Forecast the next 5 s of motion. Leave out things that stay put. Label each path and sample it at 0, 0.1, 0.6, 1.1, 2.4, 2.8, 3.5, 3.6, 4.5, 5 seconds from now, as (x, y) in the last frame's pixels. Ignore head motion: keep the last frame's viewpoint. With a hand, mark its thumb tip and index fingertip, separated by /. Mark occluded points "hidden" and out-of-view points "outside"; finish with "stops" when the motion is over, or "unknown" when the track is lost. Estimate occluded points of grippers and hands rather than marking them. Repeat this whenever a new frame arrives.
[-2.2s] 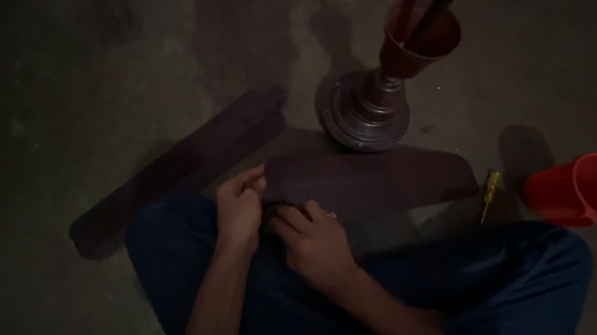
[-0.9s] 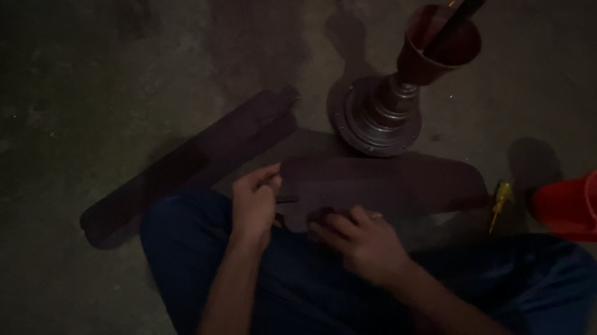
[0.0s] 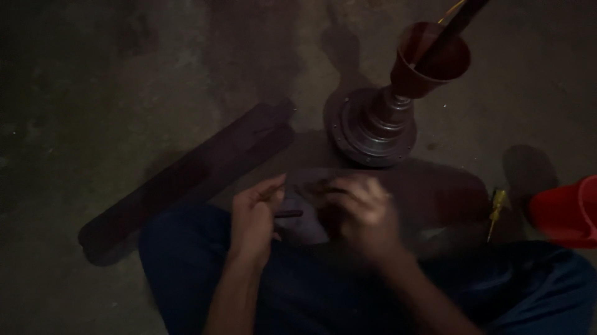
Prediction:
small dark wiping rag: (325, 194) (363, 197) (294, 204) (443, 195) (290, 213) (381, 200) (366, 196) (365, 196) (397, 197) (314, 188)
right hand: (353, 215)/(333, 199) (389, 215)/(372, 194) (310, 204)/(303, 183) (447, 192)/(448, 176) (300, 205)/(298, 183) (374, 201)/(382, 178) (356, 204)/(362, 181) (354, 207)/(362, 182) (385, 193)/(400, 179) (321, 201)/(324, 172)

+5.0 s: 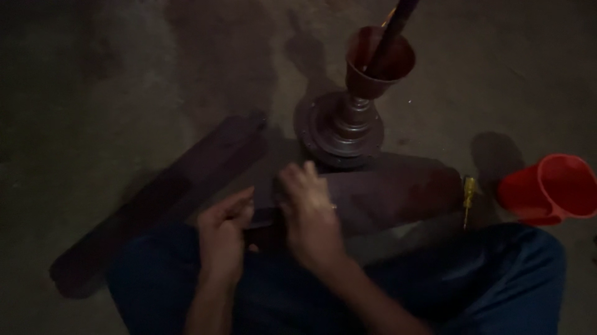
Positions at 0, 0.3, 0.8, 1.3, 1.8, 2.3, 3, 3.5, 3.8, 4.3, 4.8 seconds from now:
dark maroon fan blade: (354, 202) (349, 198) (356, 201) (340, 201) (346, 196) (350, 198) (348, 205) (353, 195) (349, 197) (349, 200) (354, 197)
small dark wiping rag: (283, 191) (366, 183) (267, 200) (434, 173) (446, 168) (445, 182) (423, 182) (347, 206) (370, 200) (386, 199) (297, 186)
left hand: (250, 205)/(251, 189) (247, 205)/(250, 186) (246, 203)/(247, 187) (241, 208)/(242, 192) (240, 203)/(241, 188) (243, 201)/(243, 188) (244, 201)/(240, 193) (240, 205)/(244, 192) (242, 209)/(244, 194) (247, 208)/(250, 191) (249, 212)/(250, 191)
right hand: (290, 204)/(291, 175) (383, 196)/(371, 169) (295, 224)/(275, 200) (445, 178)/(447, 154) (453, 172)/(446, 149) (450, 184)/(460, 192) (434, 186)/(443, 170) (361, 216)/(349, 194) (379, 207)/(388, 189) (397, 211)/(398, 187) (306, 208)/(296, 196)

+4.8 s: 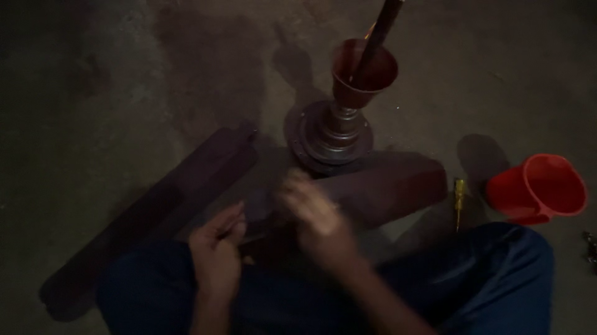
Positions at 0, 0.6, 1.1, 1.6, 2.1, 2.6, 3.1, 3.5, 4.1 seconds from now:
dark maroon fan blade: (345, 200) (314, 227) (307, 221) (316, 207) (313, 213) (287, 212) (219, 192) (174, 179) (171, 178)
small dark wiping rag: (289, 191) (398, 206) (337, 222) (243, 211) (341, 202) (447, 200) (456, 186) (456, 189) (445, 190)
left hand: (242, 218)/(243, 198) (153, 224)/(149, 203) (166, 207)/(177, 185) (171, 198)/(206, 168) (179, 200)/(215, 173) (110, 200)/(156, 170) (55, 45)/(29, 67) (254, 125)/(241, 121) (273, 146)/(242, 114)
right hand: (299, 212)/(288, 201) (399, 207)/(403, 196) (345, 218)/(344, 211) (260, 235)/(249, 204) (351, 206)/(345, 192) (453, 187)/(457, 180) (470, 180)/(471, 175) (467, 181)/(464, 178) (450, 189)/(443, 189)

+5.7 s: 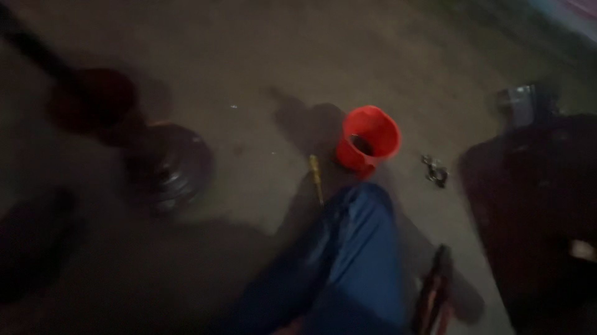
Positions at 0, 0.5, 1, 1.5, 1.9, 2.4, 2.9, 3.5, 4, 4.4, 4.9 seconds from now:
dark maroon fan blade: (546, 237) (136, 296) (106, 299) (121, 291) (133, 286) (121, 293) (148, 283) (148, 280) (159, 275) (179, 267) (181, 261)
small dark wiping rag: hidden (126, 223) (67, 288) (88, 298) (146, 271) (235, 204) (133, 278) (183, 230) (237, 189) (280, 174) (281, 186)
right hand: (515, 257)/(524, 239) (134, 275)/(132, 237) (73, 287)/(59, 247) (107, 303)/(92, 284) (149, 266)/(144, 238) (244, 216)/(227, 200) (157, 292)/(145, 275) (206, 238)/(199, 234) (244, 208)/(242, 204) (282, 185)/(284, 178) (275, 194)/(281, 189)

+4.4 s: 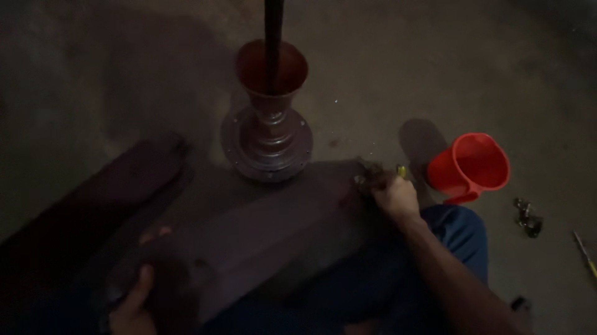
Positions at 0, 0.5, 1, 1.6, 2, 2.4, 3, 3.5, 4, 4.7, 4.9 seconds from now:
small dark wiping rag: (371, 180) (371, 192) (370, 193) (380, 187) (374, 195) (318, 203) (344, 176) (360, 166) (358, 163) (336, 177) (367, 166)
left hand: (145, 268)/(156, 251) (143, 272)/(153, 249) (144, 266)/(169, 247) (149, 254)/(170, 230) (146, 255)/(158, 233) (150, 258)/(176, 234) (149, 278)/(162, 258) (142, 271)/(151, 251) (138, 274)/(172, 277) (152, 265)/(173, 248) (152, 272)/(173, 253)
right hand: (372, 191)/(374, 185) (365, 197)/(369, 195) (369, 196)/(375, 196) (381, 184)/(392, 186) (368, 196)/(369, 193) (329, 205)/(329, 198) (338, 172)/(334, 169) (353, 161)/(359, 160) (354, 162)/(358, 161) (337, 179)/(339, 171) (361, 163)/(372, 166)

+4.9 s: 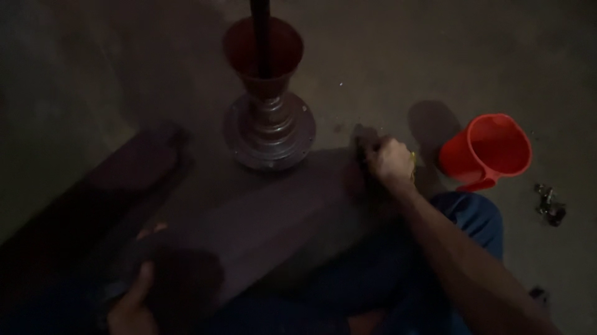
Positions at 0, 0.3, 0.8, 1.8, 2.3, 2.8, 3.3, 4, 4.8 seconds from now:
dark maroon fan blade: (263, 228) (257, 228) (258, 229) (249, 229) (252, 226) (257, 227) (264, 228) (254, 217) (244, 223)
small dark wiping rag: (369, 152) (333, 163) (333, 163) (326, 167) (349, 157) (361, 151) (371, 152) (185, 244) (159, 271)
left hand: (150, 266)/(172, 246) (143, 260)/(162, 235) (140, 262)/(148, 240) (115, 268)/(121, 238) (133, 269)/(148, 243) (129, 283)/(142, 258) (164, 291)/(161, 268) (121, 259)/(146, 233) (125, 255)/(154, 229)
right hand: (363, 148)/(375, 152) (337, 169)/(346, 160) (336, 167)/(341, 161) (323, 172)/(328, 170) (348, 157)/(349, 155) (356, 153)/(359, 149) (365, 151)/(369, 151) (192, 261)/(195, 254) (156, 300)/(151, 297)

